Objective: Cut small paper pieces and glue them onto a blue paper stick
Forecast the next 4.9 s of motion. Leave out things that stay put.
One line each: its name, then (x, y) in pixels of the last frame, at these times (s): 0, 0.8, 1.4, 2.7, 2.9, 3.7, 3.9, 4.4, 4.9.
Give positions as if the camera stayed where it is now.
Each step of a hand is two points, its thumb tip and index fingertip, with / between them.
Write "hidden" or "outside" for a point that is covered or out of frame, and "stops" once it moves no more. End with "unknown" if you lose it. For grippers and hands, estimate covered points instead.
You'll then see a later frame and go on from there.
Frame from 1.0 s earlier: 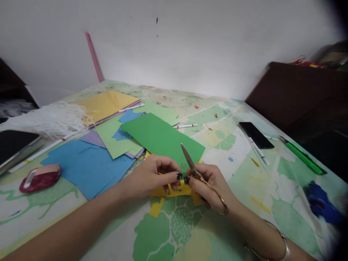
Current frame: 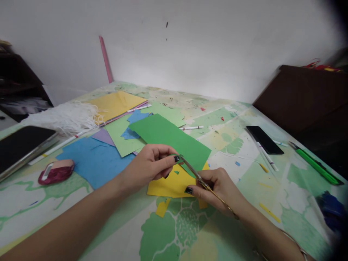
green paper strip: (171, 163) (171, 164) (168, 167) (169, 166) (167, 168) (162, 170) (171, 172) (176, 187) (176, 190)
left hand: (179, 157)/(180, 163) (179, 158)/(180, 163) (180, 157)/(180, 164) (179, 157)/(180, 162) (178, 156)/(180, 162) (178, 156)/(177, 164) (183, 158)/(184, 159) (193, 168)/(190, 170) (188, 162)/(187, 169)
right hand: (188, 189)/(207, 196) (187, 192)/(210, 195) (192, 201)/(206, 199) (184, 202)/(210, 195) (185, 204)/(210, 195) (188, 192)/(209, 191) (189, 186)/(209, 190) (189, 186)/(201, 193) (184, 186)/(198, 196)

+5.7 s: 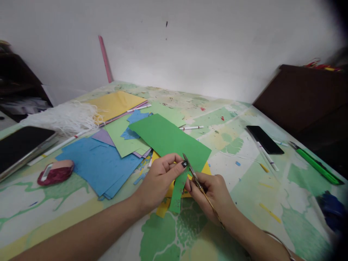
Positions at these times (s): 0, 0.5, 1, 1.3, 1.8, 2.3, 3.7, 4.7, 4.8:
gold-handled scissors: (200, 186) (200, 186) (200, 185) (201, 185) (201, 185) (201, 184) (208, 175) (203, 182) (203, 182)
green paper strip: (178, 190) (176, 190) (170, 189) (168, 188) (166, 187) (165, 186) (182, 162) (189, 146) (191, 147)
left hand: (190, 163)/(187, 170) (189, 163)/(186, 171) (187, 164)/(184, 172) (186, 165)/(183, 173) (186, 166)/(183, 173) (185, 165)/(180, 172) (187, 170)/(183, 168) (182, 158)/(177, 155) (183, 159)/(178, 157)
right hand: (186, 183)/(194, 198) (187, 183)/(191, 196) (189, 185)/(197, 200) (189, 185)/(204, 198) (189, 186)/(207, 198) (190, 187)/(208, 198) (194, 176)/(196, 178) (192, 185)/(208, 192) (191, 185)/(209, 192)

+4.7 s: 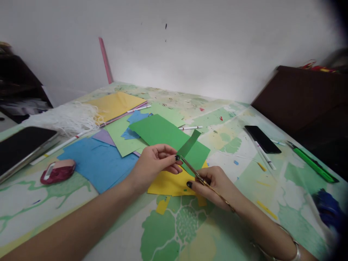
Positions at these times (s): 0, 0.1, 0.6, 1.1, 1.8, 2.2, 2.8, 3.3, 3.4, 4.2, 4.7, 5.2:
left hand: (181, 157)/(177, 154) (182, 158)/(178, 156) (183, 161)/(180, 156) (183, 162)/(180, 156) (182, 164)/(180, 157) (182, 166)/(180, 158) (181, 162)/(178, 159) (182, 162)/(180, 157) stops
right hand: (191, 183)/(207, 190) (190, 182)/(207, 190) (189, 182)/(207, 189) (189, 180)/(208, 188) (191, 181)/(209, 188) (191, 183)/(209, 190) (191, 178)/(210, 185) (188, 185)/(207, 192) (187, 185)/(207, 193) (186, 188)/(206, 194) (185, 185)/(203, 194) (185, 185)/(204, 195)

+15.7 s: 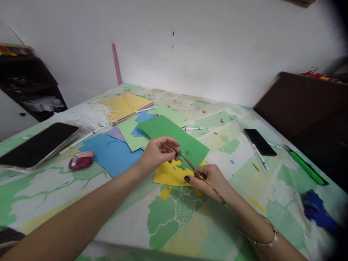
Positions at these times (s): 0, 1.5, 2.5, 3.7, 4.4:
gold-handled scissors: (198, 175) (206, 171) (196, 176) (197, 176) (200, 175)
small green paper piece: (178, 154) (190, 169) (184, 156) (185, 157) (180, 153)
left hand: (178, 155)/(179, 147) (191, 171)/(188, 165) (186, 157)/(182, 160) (188, 158)/(184, 162) (180, 153)/(176, 152)
right hand: (187, 179)/(204, 185) (192, 168)/(194, 169) (188, 177)/(195, 185) (188, 175)/(199, 186) (188, 179)/(200, 185)

